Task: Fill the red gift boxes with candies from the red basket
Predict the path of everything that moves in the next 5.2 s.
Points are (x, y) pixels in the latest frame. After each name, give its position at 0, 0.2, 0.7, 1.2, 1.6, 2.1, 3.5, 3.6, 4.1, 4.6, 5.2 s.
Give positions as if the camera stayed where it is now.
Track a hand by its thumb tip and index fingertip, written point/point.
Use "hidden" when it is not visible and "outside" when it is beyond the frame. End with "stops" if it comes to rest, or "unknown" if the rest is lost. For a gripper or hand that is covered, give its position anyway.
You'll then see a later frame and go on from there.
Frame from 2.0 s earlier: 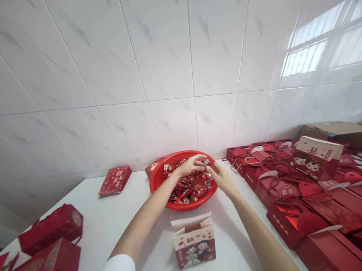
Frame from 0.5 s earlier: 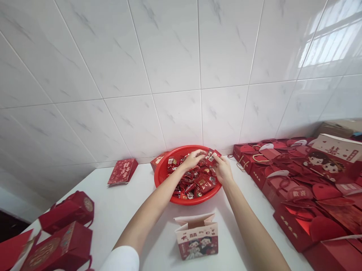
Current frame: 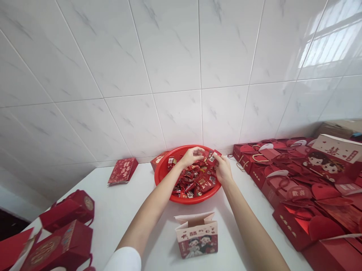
bride-and-groom paper gift bag: (197, 236) (197, 236) (197, 236) (197, 236) (197, 236) (199, 231) (201, 229) (201, 229) (201, 228) (200, 226) (192, 215)
handful of red wrapped candies: (214, 157) (213, 157) (214, 157) (213, 155) (210, 163) (200, 188) (192, 190) (192, 191) (192, 191) hidden hidden
left hand: (205, 158)/(205, 153) (204, 154)/(204, 151) (198, 175)/(204, 171) (201, 163)/(199, 153) (186, 180)/(184, 170) (187, 216)/(194, 216) (192, 220)/(197, 199) (192, 221)/(195, 197) (193, 222)/(196, 198) (192, 211)/(196, 202) (175, 188)/(175, 178)
right hand: (211, 152)/(213, 154) (210, 153)/(211, 153) (212, 152)/(214, 153) (213, 150)/(212, 149) (210, 160)/(206, 155) (202, 186)/(196, 177) (189, 191)/(205, 196) (189, 190)/(203, 197) (187, 191)/(198, 197) (192, 183)/(193, 186) (191, 195)/(192, 192)

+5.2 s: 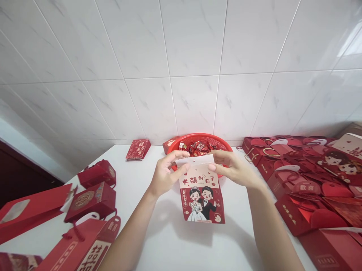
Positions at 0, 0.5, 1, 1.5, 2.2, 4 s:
bride-and-groom paper gift bag: (201, 190) (207, 184) (206, 187) (208, 185) (215, 173) (331, 157)
left hand: (189, 164)/(188, 156) (195, 165)/(192, 151) (192, 164)/(192, 160) (193, 167)/(195, 161) (191, 155)/(194, 153) (198, 169)/(202, 172)
right hand: (205, 169)/(204, 168) (211, 153)/(214, 162) (213, 151)/(212, 163) (211, 156)/(211, 159) (222, 149)/(222, 156) (339, 136)/(358, 134)

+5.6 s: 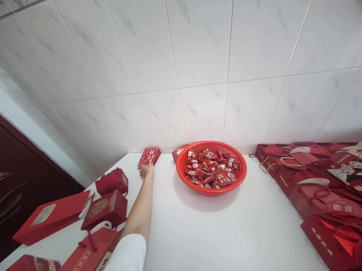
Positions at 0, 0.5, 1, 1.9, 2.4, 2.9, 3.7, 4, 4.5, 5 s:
red paper gift bag with gold characters: (149, 157) (145, 153) (177, 184) (209, 221) (208, 215) stops
left hand: (150, 158)/(145, 158) (138, 150)/(138, 150) (156, 144)/(157, 144) (208, 197)/(213, 197) (209, 170)/(211, 168) (211, 177)/(214, 166) (211, 167)/(211, 163) (211, 168)/(214, 157) (210, 169)/(214, 164) (212, 171)/(216, 165)

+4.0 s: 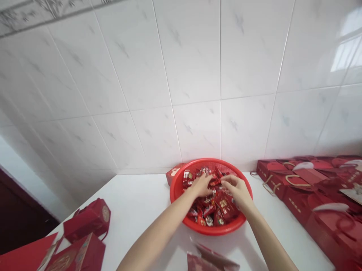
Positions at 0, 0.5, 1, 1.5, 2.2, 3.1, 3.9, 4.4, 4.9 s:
handful of red wrapped candies: hidden hidden hidden hidden hidden hidden (234, 175) (231, 177) (243, 173)
left hand: (211, 191)/(213, 177) (210, 193)/(214, 185) (213, 195)/(217, 187) (214, 183)/(215, 184) (217, 191)/(219, 183) (210, 172)/(209, 164) (218, 167)/(225, 169) (225, 172)/(224, 168) (219, 179)/(221, 172)
right hand: (221, 180)/(220, 180) (221, 179)/(220, 180) (224, 177)/(224, 176) (225, 177)/(225, 177) (226, 178)/(225, 176) (226, 177)/(225, 177) (225, 178)/(231, 169) (221, 180)/(226, 172) (235, 171)/(240, 170)

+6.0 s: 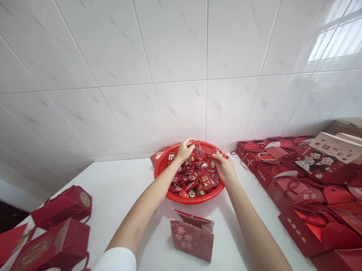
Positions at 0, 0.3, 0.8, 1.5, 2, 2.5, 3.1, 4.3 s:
handful of red wrapped candies: (221, 155) (221, 156) (220, 155) (216, 150) (214, 153) (213, 155) stops
left hand: (193, 146)/(197, 142) (196, 153)/(198, 155) (201, 153)/(200, 147) (211, 152)/(208, 141) (210, 154)/(210, 148) (210, 149)/(204, 155) (208, 146)/(200, 154) (212, 148)/(204, 156)
right hand: (212, 154)/(217, 153) (212, 154)/(217, 153) (212, 154)/(218, 153) (213, 153)/(218, 151) (209, 155)/(214, 152) (207, 158)/(210, 155) stops

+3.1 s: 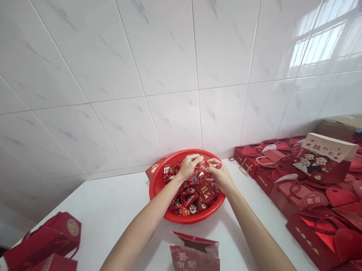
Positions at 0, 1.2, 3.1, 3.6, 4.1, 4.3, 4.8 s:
left hand: (205, 156)/(198, 164) (210, 157)/(202, 166) (189, 170)/(188, 176) (189, 176)/(187, 174) (188, 175)/(185, 177) (188, 169)/(184, 172) (188, 159)/(186, 163)

